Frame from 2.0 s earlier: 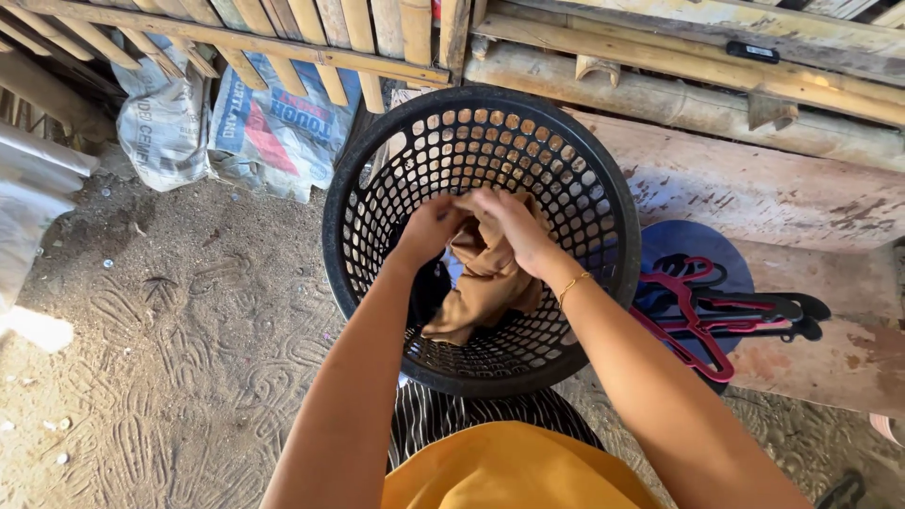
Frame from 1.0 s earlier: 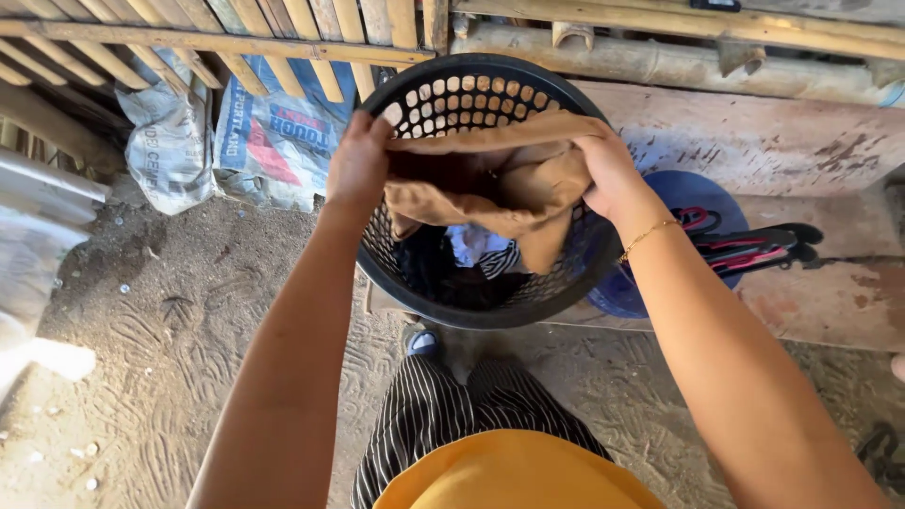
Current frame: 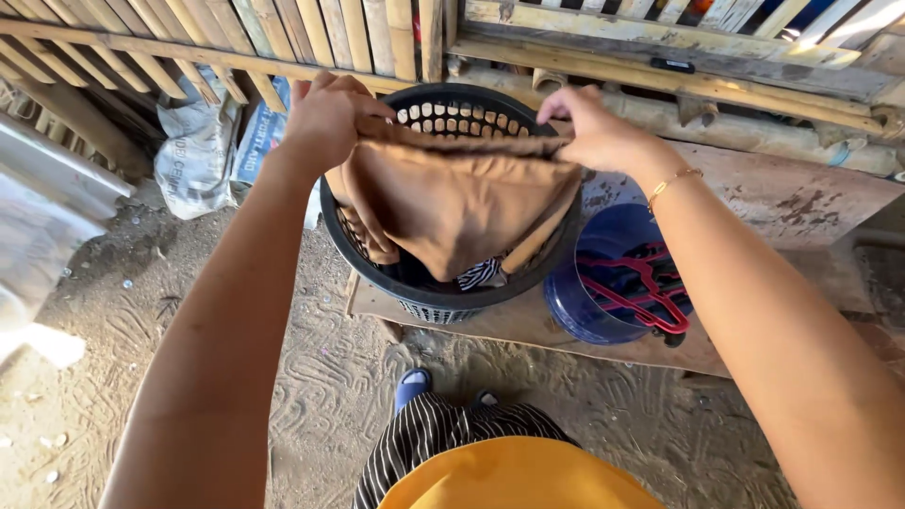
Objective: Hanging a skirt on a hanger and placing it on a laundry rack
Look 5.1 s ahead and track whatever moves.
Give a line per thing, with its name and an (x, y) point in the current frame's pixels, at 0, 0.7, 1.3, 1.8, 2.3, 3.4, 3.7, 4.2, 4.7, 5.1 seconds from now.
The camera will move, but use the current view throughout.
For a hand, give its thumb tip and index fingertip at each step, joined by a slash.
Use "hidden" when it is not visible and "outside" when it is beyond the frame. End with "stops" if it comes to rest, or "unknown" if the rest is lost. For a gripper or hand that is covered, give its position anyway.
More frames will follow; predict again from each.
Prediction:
tan skirt: (452, 195) (466, 186) (458, 189) (454, 180) (453, 201) (441, 229) stops
pink plastic hanger: (633, 290) (633, 290) (633, 290) (633, 290) (633, 290) (633, 290) (645, 281) (640, 276) (640, 265) (642, 249)
left hand: (357, 119)/(393, 115) (391, 193)/(438, 133) (401, 193)/(382, 158) (359, 146)/(348, 139) (384, 136)/(369, 119) (655, 217)/(656, 213) (627, 278)/(624, 276) (660, 306)/(640, 290) (658, 301)/(628, 278) (673, 300)/(640, 265)
right hand: (572, 164)/(539, 132) (534, 179)/(542, 110) (525, 213)/(530, 161) (541, 145)/(560, 144) (538, 152)/(547, 128) (696, 267)/(690, 261) (664, 292)/(663, 294) (650, 297)/(650, 296) (651, 288)/(648, 291) (651, 255)/(643, 262)

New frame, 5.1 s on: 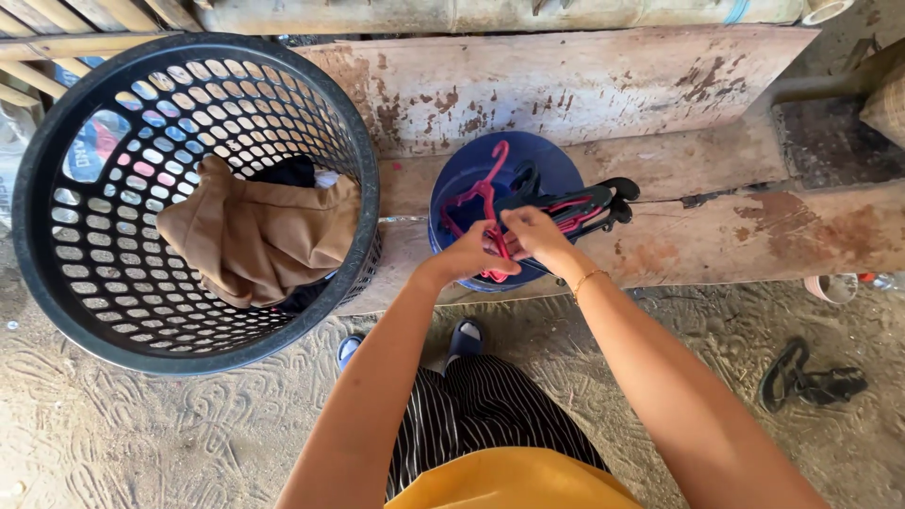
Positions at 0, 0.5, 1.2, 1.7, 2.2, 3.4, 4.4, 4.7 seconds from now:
tan skirt: (259, 233) (259, 233) (259, 233) (279, 249) (283, 251) (164, 261) (177, 263) (187, 233)
pink plastic hanger: (481, 215) (517, 208) (367, 46) (249, 148) (227, 148) (158, 144) (167, 151) (163, 75)
left hand: (518, 272)/(493, 224) (512, 286)/(516, 227) (387, 113)/(391, 107) (224, 210)/(208, 204) (245, 214)/(250, 204) outside/(44, 185) (74, 127)/(83, 74) (79, 143)/(80, 111)
right hand: (502, 211)/(503, 215) (503, 189)/(503, 197) (374, 103)/(365, 102) (273, 209)/(287, 196) (255, 212)/(254, 188) (229, 210)/(244, 197) (150, 212)/(170, 168) (191, 143)/(206, 122)

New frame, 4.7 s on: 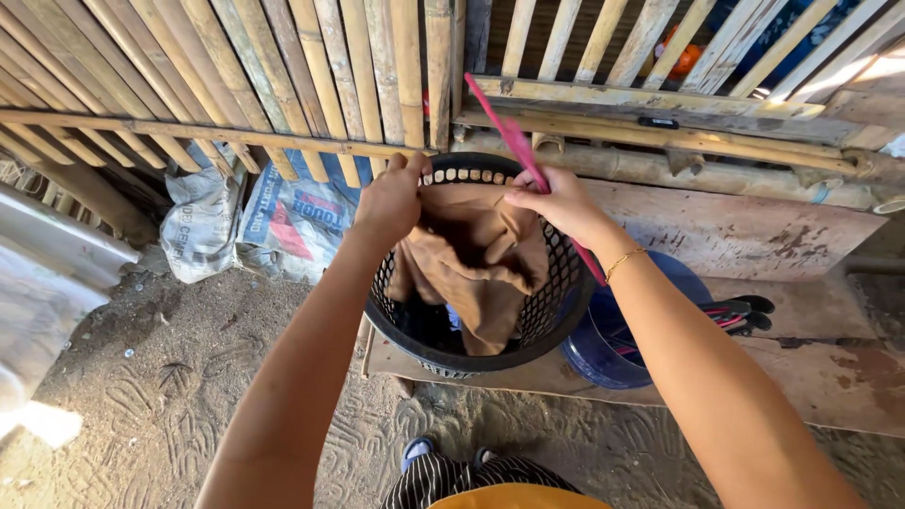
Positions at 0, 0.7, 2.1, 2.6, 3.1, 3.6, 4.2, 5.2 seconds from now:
tan skirt: (471, 257) (453, 245) (496, 212) (476, 217) (472, 214) (473, 214) (488, 191) (526, 165)
pink plastic hanger: (526, 158) (552, 161) (588, 121) (502, 111) (474, 121) (498, 126) (531, 108) (564, 57)
left hand: (416, 192)/(425, 175) (419, 180)/(437, 164) (488, 125)/(484, 118) (406, 110)/(404, 104) (397, 140)/(385, 131) (420, 141)/(412, 130) (382, 74)/(382, 70) (438, 62)/(432, 48)
right hand: (507, 199)/(511, 190) (575, 163)/(570, 157) (515, 205)/(529, 165) (552, 230)/(573, 224) (583, 218)/(596, 205) (581, 116)/(577, 94) (551, 124)/(558, 122) (604, 57)/(597, 78)

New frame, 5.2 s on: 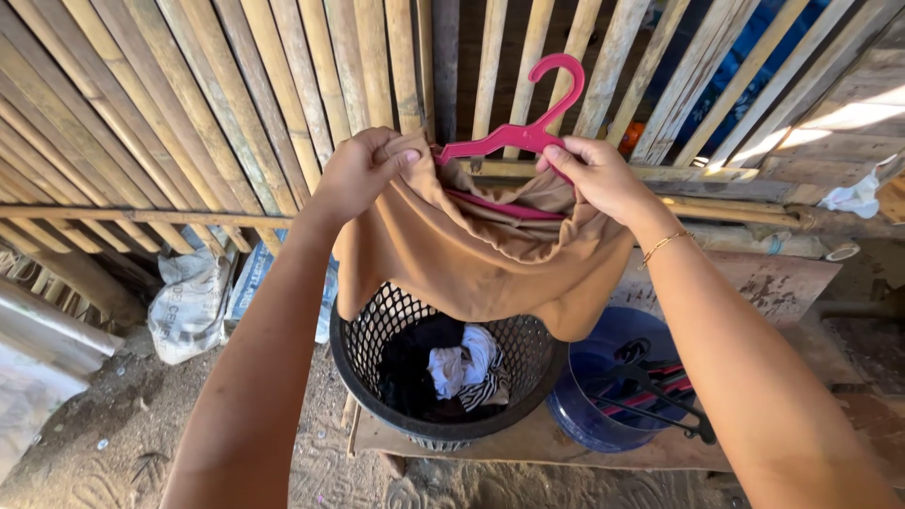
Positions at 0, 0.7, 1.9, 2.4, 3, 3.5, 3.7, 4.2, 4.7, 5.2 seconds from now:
tan skirt: (474, 252) (457, 220) (437, 223) (440, 235) (448, 234) (475, 231) (474, 221) (345, 220) outside outside
pink plastic hanger: (516, 153) (463, 102) (450, 109) (445, 119) (471, 118) (475, 97) (471, 81) (287, 39) outside hidden
left hand: (410, 161)/(405, 150) (346, 135)/(345, 132) (336, 138)/(335, 138) (336, 155)/(336, 153) (342, 132)/(349, 137) (419, 152)/(409, 107) (403, 125)/(396, 101) (216, 113)/(192, 86) outside unknown
right hand: (549, 152)/(545, 168) (590, 131)/(589, 127) (574, 155)/(587, 132) (585, 161)/(586, 155) (525, 156)/(533, 143) (536, 133)/(544, 117) (533, 122)/(540, 102) (372, 84)/(368, 40) outside outside

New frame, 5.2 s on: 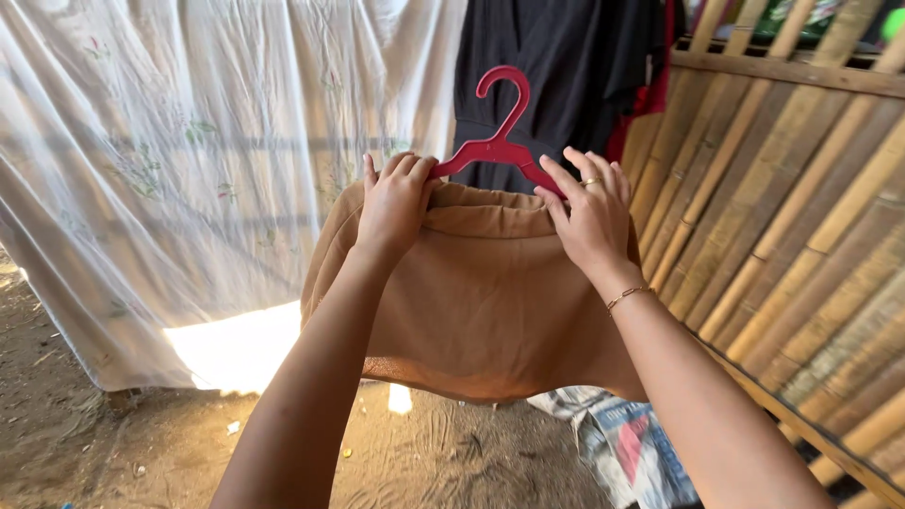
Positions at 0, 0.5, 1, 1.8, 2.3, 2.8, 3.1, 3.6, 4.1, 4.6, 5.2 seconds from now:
tan skirt: (481, 294) (476, 167) (509, 102) (495, 80) (502, 63) (494, 69) (494, 61) (504, 68) (517, 64) (525, 60) (503, 62)
pink plastic hanger: (498, 153) (491, 43) outside outside outside outside outside outside stops
left hand: (438, 186)/(433, 164) (446, 80)/(443, 60) outside outside outside outside outside outside outside (435, 32)/(433, 27) (406, 61)/(402, 66)
right hand: (538, 190)/(544, 159) (530, 79)/(531, 52) outside outside outside outside outside outside outside (658, 14)/(682, 15) (624, 91)/(647, 100)

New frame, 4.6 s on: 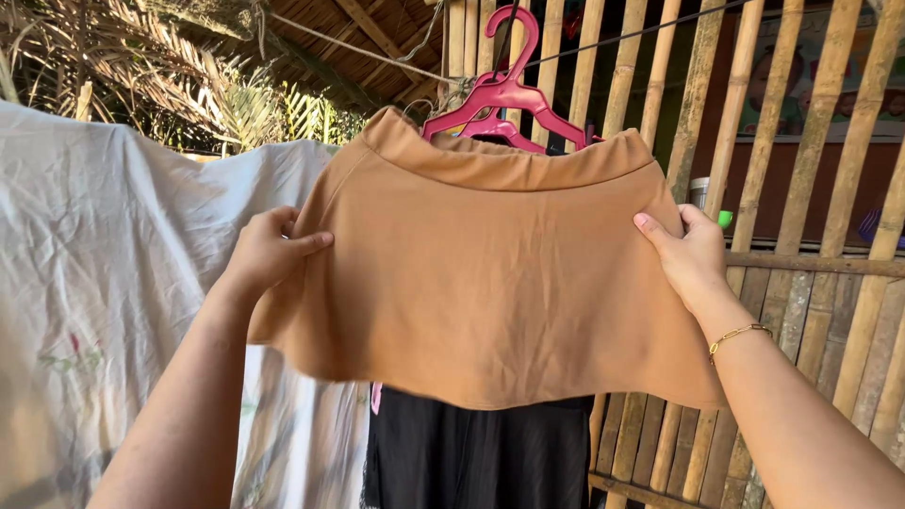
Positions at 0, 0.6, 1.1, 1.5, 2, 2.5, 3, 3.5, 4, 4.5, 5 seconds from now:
tan skirt: (492, 271) (485, 281) (479, 287) (498, 271) (509, 269) (517, 276) (521, 248) (521, 277) (517, 280) (522, 259) (531, 267)
left hand: (327, 244)/(312, 235) (279, 291)/(265, 296) (329, 261)/(315, 236) (375, 149)/(401, 123) (395, 135)/(391, 121) (390, 147)/(379, 133) (375, 112)/(375, 107) (385, 158)/(370, 150) (362, 179)/(354, 169) (318, 129)/(322, 129) (389, 153)/(382, 159)
right hand: (640, 222)/(655, 223) (670, 302)/(685, 306) (626, 271)/(664, 236) (638, 171)/(629, 146) (632, 135)/(629, 130) (637, 141)/(629, 140) (674, 113)/(672, 108) (685, 141)/(667, 158) (682, 176)/(661, 182) (672, 178)/(673, 179) (706, 137)/(685, 170)

